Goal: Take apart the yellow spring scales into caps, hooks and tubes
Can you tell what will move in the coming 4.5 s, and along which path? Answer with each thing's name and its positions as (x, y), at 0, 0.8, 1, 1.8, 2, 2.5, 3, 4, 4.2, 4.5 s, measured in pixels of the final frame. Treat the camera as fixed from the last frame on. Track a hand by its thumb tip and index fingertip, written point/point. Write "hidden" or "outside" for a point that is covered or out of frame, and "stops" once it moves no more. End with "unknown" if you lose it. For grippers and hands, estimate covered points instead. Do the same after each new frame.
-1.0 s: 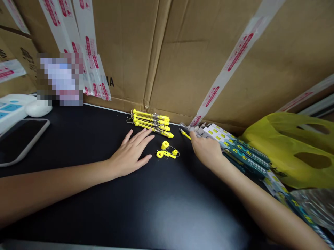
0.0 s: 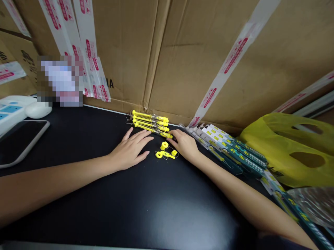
yellow spring scale: (153, 130) (144, 148) (146, 148) (157, 129) (159, 130) (146, 150) (147, 163) (154, 165) stops
small yellow screw cap: (171, 137) hidden hidden (180, 139) (183, 139) (178, 150) (166, 168) (165, 167) stops
metal wire handle loop: hidden hidden hidden (162, 130) (165, 131) (154, 146) hidden hidden hidden hidden
left hand: (148, 151)/(154, 139) (150, 152)/(158, 143) (153, 156)/(156, 141) (132, 130)/(132, 126) (135, 134)/(133, 131) (133, 132)/(136, 129) (154, 171)/(156, 160) (153, 170)/(154, 162) stops
right hand: (168, 139)/(170, 135) (164, 155)/(162, 149) (163, 156)/(162, 151) (175, 141)/(177, 137) (176, 141)/(179, 135) (172, 157)/(174, 149) (160, 175)/(164, 167) (165, 170)/(167, 172) (164, 171)/(166, 170) (163, 171)/(165, 169)

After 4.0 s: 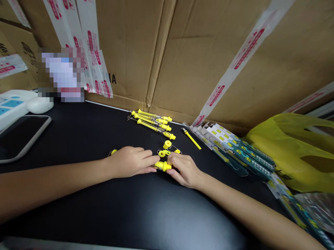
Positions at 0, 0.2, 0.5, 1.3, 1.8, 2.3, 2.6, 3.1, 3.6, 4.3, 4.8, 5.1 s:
right hand: (168, 170)/(170, 171) (167, 171)/(169, 170) (166, 171)/(168, 169) (166, 169)/(170, 169) (166, 169)/(167, 169) (165, 169)/(168, 168) (164, 172)/(168, 169) (167, 168)/(170, 167) (165, 170)/(168, 168) (166, 166)/(169, 167) (165, 168)/(167, 165) (166, 167)/(166, 162)

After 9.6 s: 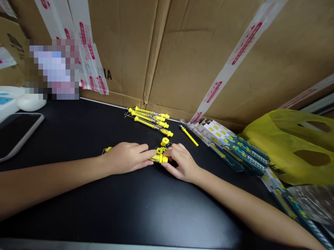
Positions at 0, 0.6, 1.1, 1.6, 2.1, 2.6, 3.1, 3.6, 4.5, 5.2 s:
small yellow screw cap: (165, 160) (165, 159) (165, 160) (166, 160) (166, 160) (166, 159) (173, 151) (176, 140) (170, 141) (170, 141)
right hand: (162, 163)/(164, 159) (164, 160)/(165, 161) (164, 163)/(166, 159) (163, 166)/(167, 161) (163, 164)/(167, 162) (163, 161)/(166, 161) (172, 154)/(171, 154) (176, 141)/(180, 140) (177, 138)/(175, 138) (160, 161)/(161, 157)

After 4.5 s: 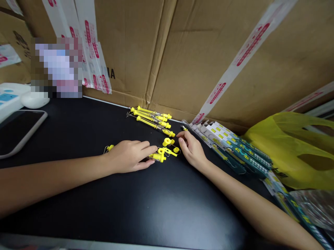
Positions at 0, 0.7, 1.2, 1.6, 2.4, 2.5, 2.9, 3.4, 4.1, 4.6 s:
yellow spring scale: (156, 157) (156, 157) (154, 152) (157, 151) (157, 155) (157, 155) (158, 157) (158, 168) stops
metal wire handle loop: hidden (152, 161) (156, 158) (163, 158) (159, 161) (159, 161) (159, 163) (158, 177) (160, 179) (162, 178)
left hand: (152, 160)/(154, 152) (151, 159)/(158, 152) (152, 159)/(159, 145) (152, 154)/(158, 145) (154, 158)/(158, 148) (154, 159)/(158, 149) (154, 159)/(157, 150) (155, 170)/(155, 162) (156, 172)/(158, 163) (157, 169)/(153, 165)
right hand: (180, 139)/(177, 139) (162, 161)/(164, 157) (167, 157)/(164, 152) (165, 161)/(167, 156) (159, 168)/(157, 169) (159, 169)/(157, 170) (160, 170)/(158, 169) (164, 168)/(161, 169) (163, 168)/(168, 175) (169, 169)/(159, 166)

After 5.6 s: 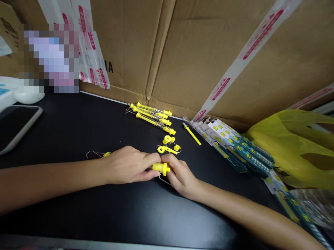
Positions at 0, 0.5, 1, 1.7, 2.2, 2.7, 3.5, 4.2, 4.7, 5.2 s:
yellow spring scale: (157, 167) (159, 168) (158, 166) (158, 156) (146, 143) (147, 141) (149, 142) (155, 150) stops
metal wire handle loop: (163, 179) (164, 179) (163, 178) (165, 173) (160, 159) (155, 154) (155, 145) (154, 137) stops
left hand: (156, 171)/(152, 165) (159, 172)/(160, 161) (156, 171)/(162, 160) (159, 162)/(159, 154) (149, 146)/(151, 139) (148, 145)/(150, 137) (149, 146)/(152, 138) (151, 153)/(154, 147) (153, 156)/(161, 148) (153, 156)/(158, 147)
right hand: (164, 168)/(159, 166) (164, 167)/(160, 165) (163, 167)/(162, 166) (163, 164)/(164, 167) (165, 156)/(158, 152) (163, 167)/(160, 159) (153, 169)/(152, 148) (160, 157)/(162, 152) (160, 158)/(160, 151) (164, 158)/(163, 151)

